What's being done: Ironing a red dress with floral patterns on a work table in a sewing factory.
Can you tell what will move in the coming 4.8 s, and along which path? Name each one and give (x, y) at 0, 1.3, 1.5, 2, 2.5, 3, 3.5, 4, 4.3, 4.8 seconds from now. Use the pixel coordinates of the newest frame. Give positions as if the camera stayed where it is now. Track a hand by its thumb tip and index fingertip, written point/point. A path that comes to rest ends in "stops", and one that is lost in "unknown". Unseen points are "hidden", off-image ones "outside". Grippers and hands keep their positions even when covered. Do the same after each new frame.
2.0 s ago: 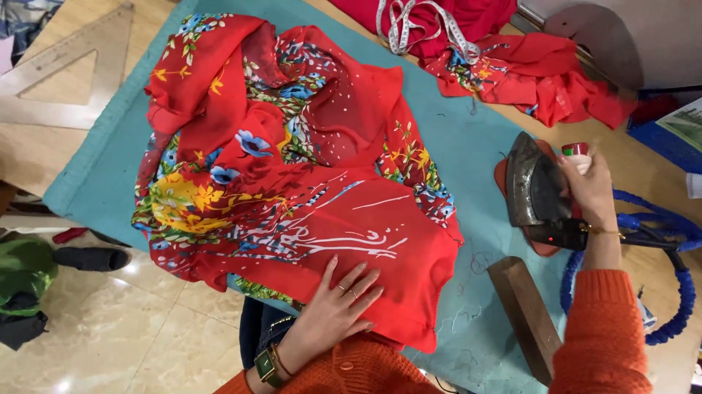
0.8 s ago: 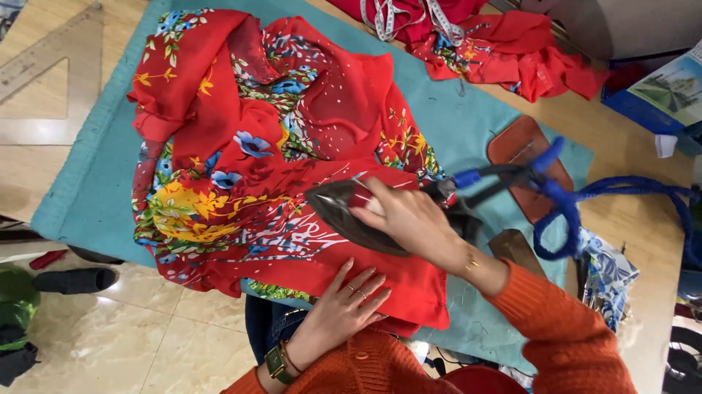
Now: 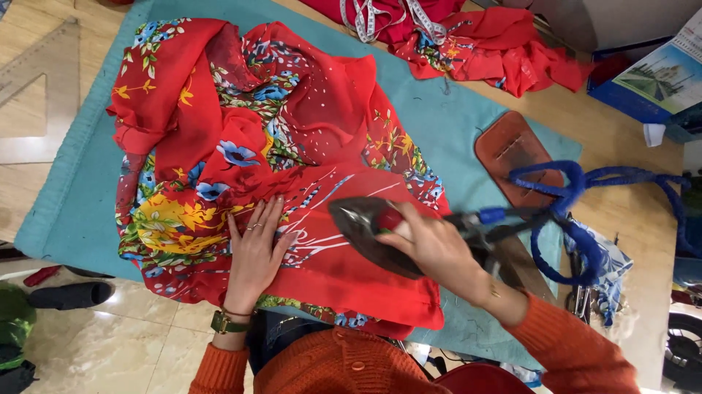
steam iron with red handle: (389, 236) (579, 274) (569, 221) (525, 159) stops
left hand: (294, 233)/(283, 197) (292, 231)/(280, 197) (291, 231)/(280, 196) (286, 230)/(277, 195) (264, 210)/(261, 210) (245, 209)/(239, 203) (285, 191)/(281, 180) (378, 174)/(374, 168) (414, 186)/(410, 187) (375, 137)/(368, 141)
right hand: (383, 238)/(394, 209) (598, 238)/(605, 237) (589, 178)/(596, 191) (544, 124)/(555, 121) (446, 256)/(443, 245) (445, 292)/(437, 278) (427, 294)/(419, 284) (440, 276)/(434, 268) (457, 282)/(452, 275) (442, 241)/(441, 242)

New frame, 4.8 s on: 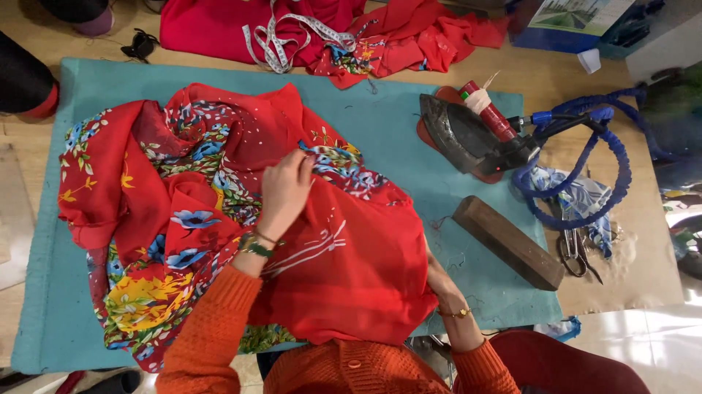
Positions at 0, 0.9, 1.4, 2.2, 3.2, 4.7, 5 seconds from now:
dark olive pressing pad: hidden (431, 253) (422, 259) (412, 262) (409, 279) stops
left hand: (314, 164)/(311, 168) (276, 176)/(275, 179) (298, 227)/(288, 202) (352, 216)/(346, 182) (358, 270)/(335, 225) (372, 222)/(357, 177) (373, 254)/(356, 200)
right hand: (415, 237)/(420, 235) (454, 246)/(440, 243) (442, 276)/(423, 260) (394, 185)/(391, 167) (408, 205)/(390, 206) (376, 196)/(376, 172) (379, 223)/(384, 186)

